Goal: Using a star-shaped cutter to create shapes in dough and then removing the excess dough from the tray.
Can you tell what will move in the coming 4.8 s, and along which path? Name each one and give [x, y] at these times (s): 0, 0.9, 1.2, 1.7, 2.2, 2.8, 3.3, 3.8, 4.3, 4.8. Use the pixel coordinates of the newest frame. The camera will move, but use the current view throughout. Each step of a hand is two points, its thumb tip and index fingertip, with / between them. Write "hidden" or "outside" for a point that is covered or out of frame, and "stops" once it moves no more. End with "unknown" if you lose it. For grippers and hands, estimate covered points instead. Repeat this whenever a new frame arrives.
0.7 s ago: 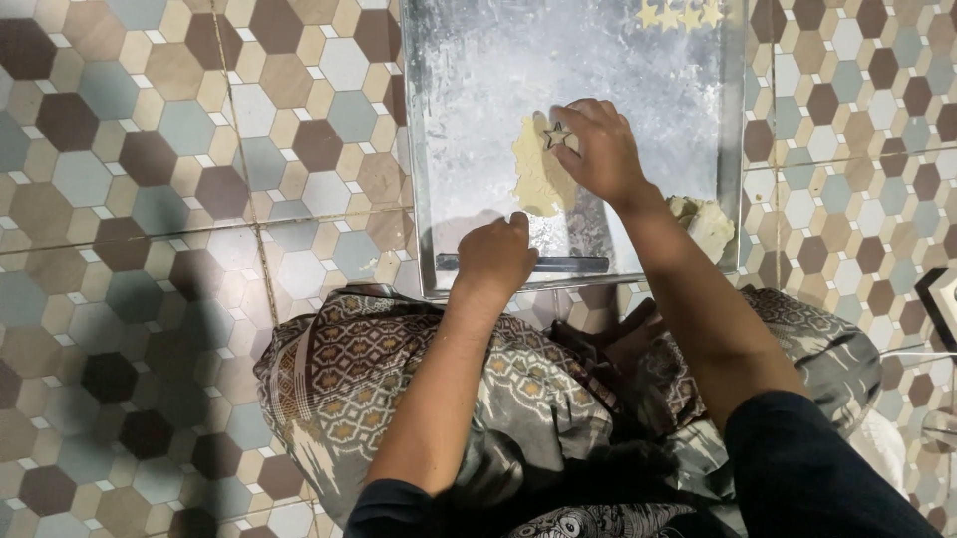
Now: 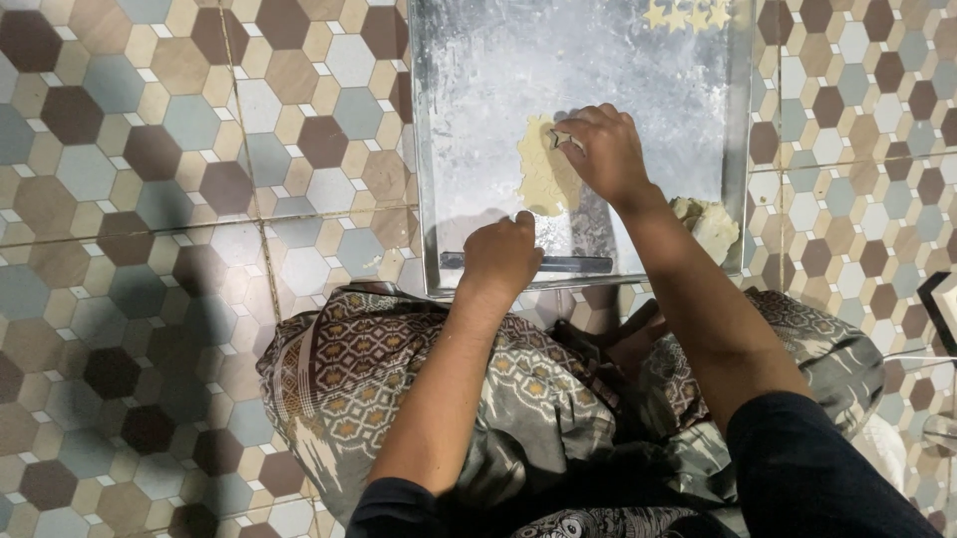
metal star-shaped cutter: [559, 138] [556, 133] [552, 132] [553, 133] [553, 140] [553, 133] [554, 136] [597, 113] [630, 182] [606, 151]
right hand: [566, 147]/[556, 128] [562, 144]/[557, 133] [558, 144]/[553, 129] [560, 142]/[555, 129] [558, 143]/[553, 130] [557, 146]/[551, 130] [561, 141]/[554, 119] [595, 128]/[606, 96] [626, 195]/[630, 173] [606, 163]/[604, 143]

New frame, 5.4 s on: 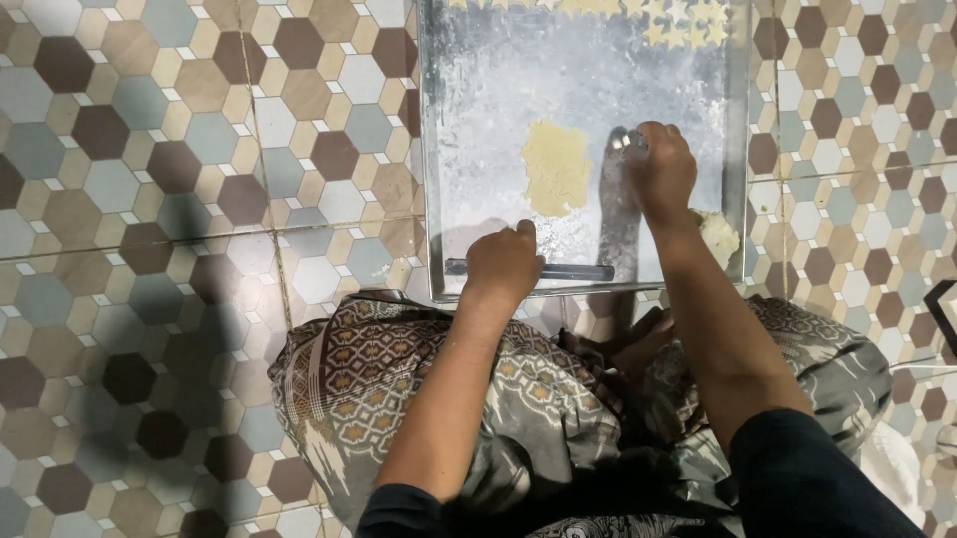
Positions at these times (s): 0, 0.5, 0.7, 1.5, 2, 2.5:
flattened yellow dough sheet: [556, 167] [556, 167] [557, 168] [579, 166] [590, 179] [614, 186]
right hand: [636, 148]/[637, 132] [586, 154]/[588, 144] [576, 151]/[579, 144] [608, 155]/[613, 153] [606, 178]/[609, 181] [606, 201]/[611, 204]

